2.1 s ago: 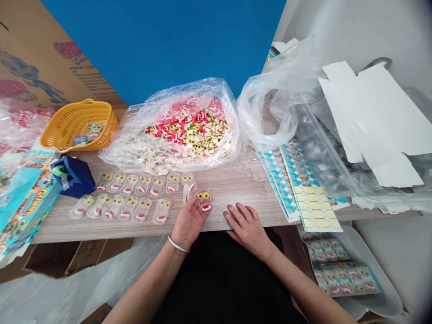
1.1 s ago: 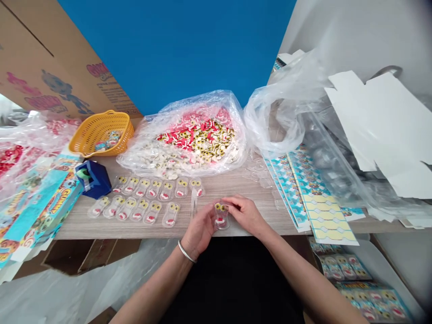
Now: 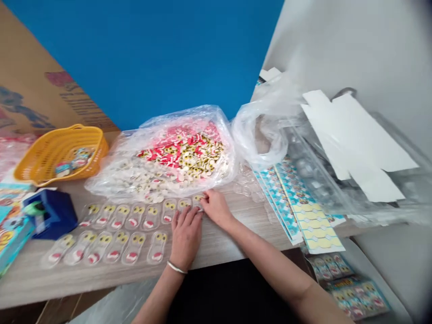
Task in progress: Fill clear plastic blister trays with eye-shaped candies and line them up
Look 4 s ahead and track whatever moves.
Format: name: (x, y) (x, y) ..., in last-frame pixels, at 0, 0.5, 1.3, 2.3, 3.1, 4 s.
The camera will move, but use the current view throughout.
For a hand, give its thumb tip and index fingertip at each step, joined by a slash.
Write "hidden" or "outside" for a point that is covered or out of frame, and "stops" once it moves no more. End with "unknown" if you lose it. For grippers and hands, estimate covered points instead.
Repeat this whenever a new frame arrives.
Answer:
left hand: (200, 220)/(204, 213) (224, 219)/(226, 210) (196, 171)/(196, 172) (202, 170)/(203, 169) (197, 174)/(197, 176) (193, 172)/(194, 172)
right hand: (204, 199)/(201, 197) (259, 204)/(256, 204) (209, 161)/(208, 163) (211, 161)/(208, 162) (208, 171)/(204, 173) (205, 170)/(201, 172)

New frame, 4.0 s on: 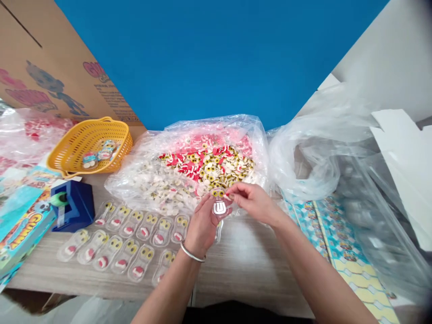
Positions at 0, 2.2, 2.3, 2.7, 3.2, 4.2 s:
clear blister tray with candies: (219, 203) hidden (248, 240) (259, 249) (260, 249) (257, 265)

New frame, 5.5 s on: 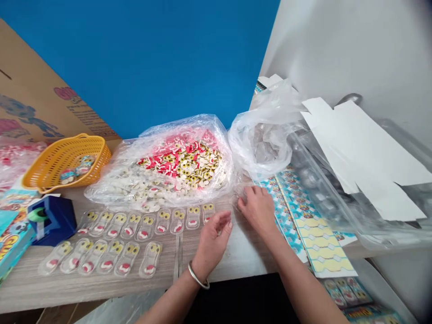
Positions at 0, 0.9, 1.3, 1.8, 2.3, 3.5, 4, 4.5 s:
clear blister tray with candies: hidden (190, 194) (191, 193) (195, 192) (194, 189) (227, 207) (228, 200) (234, 196)
left hand: (233, 223)/(233, 213) (190, 188)/(193, 186) (193, 185)/(197, 186) (196, 184)/(200, 184) (192, 182)/(194, 182) (229, 195)/(230, 193) (227, 190)/(227, 189) (224, 186)/(231, 187)
right hand: (242, 198)/(243, 193) (206, 177)/(205, 176) (202, 172)/(198, 172) (204, 180)/(200, 181) (198, 165)/(196, 166) (231, 200)/(227, 199) (262, 159)/(263, 162) (262, 174)/(261, 171)

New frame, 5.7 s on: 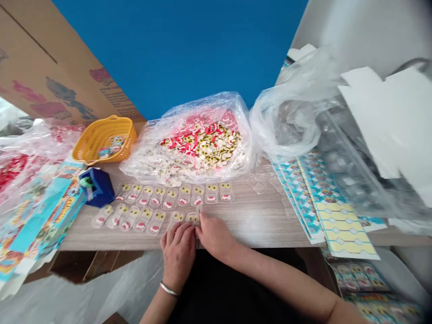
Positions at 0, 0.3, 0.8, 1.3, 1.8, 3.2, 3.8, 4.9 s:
clear blister tray with candies: hidden hidden (230, 198) (207, 174) (219, 166) (222, 172) (222, 172) (212, 169)
left hand: (192, 233)/(195, 229) (196, 229)/(198, 225) (231, 193)/(232, 189) (209, 164)/(208, 166) (216, 156)/(222, 157) (231, 168)/(232, 165) (226, 163)/(228, 163) (206, 161)/(213, 160)
right hand: (199, 227)/(201, 224) (249, 198)/(249, 195) (232, 211)/(228, 210) (233, 147)/(232, 147) (222, 164)/(217, 162) (226, 168)/(222, 166) (230, 168)/(223, 164) (231, 139)/(229, 141)

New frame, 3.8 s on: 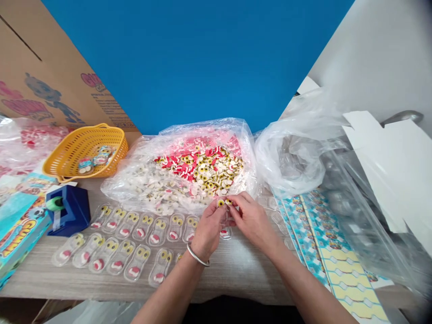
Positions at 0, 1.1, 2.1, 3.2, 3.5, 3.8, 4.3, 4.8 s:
clear blister tray with candies: (223, 212) (211, 203) (240, 224) (240, 229) (239, 247) (237, 274) (235, 279) (249, 232)
left hand: (230, 204)/(231, 201) (206, 193)/(214, 191) (240, 214)/(246, 211) (235, 216)/(242, 215) (230, 228)/(248, 233) (222, 246)/(247, 253) (251, 298)/(249, 269) (208, 296)/(214, 284)
right hand: (232, 206)/(225, 199) (233, 166)/(231, 167) (243, 249)/(238, 236) unknown

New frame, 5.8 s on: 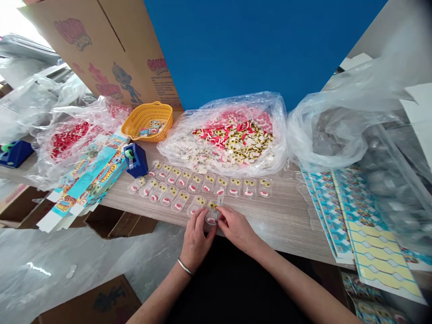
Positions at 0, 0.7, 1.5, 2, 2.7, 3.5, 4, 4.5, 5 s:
clear blister tray with candies: hidden hidden hidden hidden (236, 164) (243, 160) (243, 161) (237, 157) (252, 160)
left hand: (212, 224)/(209, 211) (211, 223)/(209, 214) (202, 207)/(202, 199) (282, 204)/(282, 198) (239, 154)/(238, 158) (251, 159)/(248, 151) (244, 153)/(246, 152) (235, 147)/(234, 149) (254, 153)/(254, 150)
right hand: (220, 219)/(214, 211) (213, 215)/(211, 203) (229, 213)/(226, 205) (308, 195)/(303, 197) (253, 153)/(252, 153) (248, 157)/(241, 156) (248, 159)/(244, 160) (246, 134)/(243, 134) (256, 167)/(250, 169)

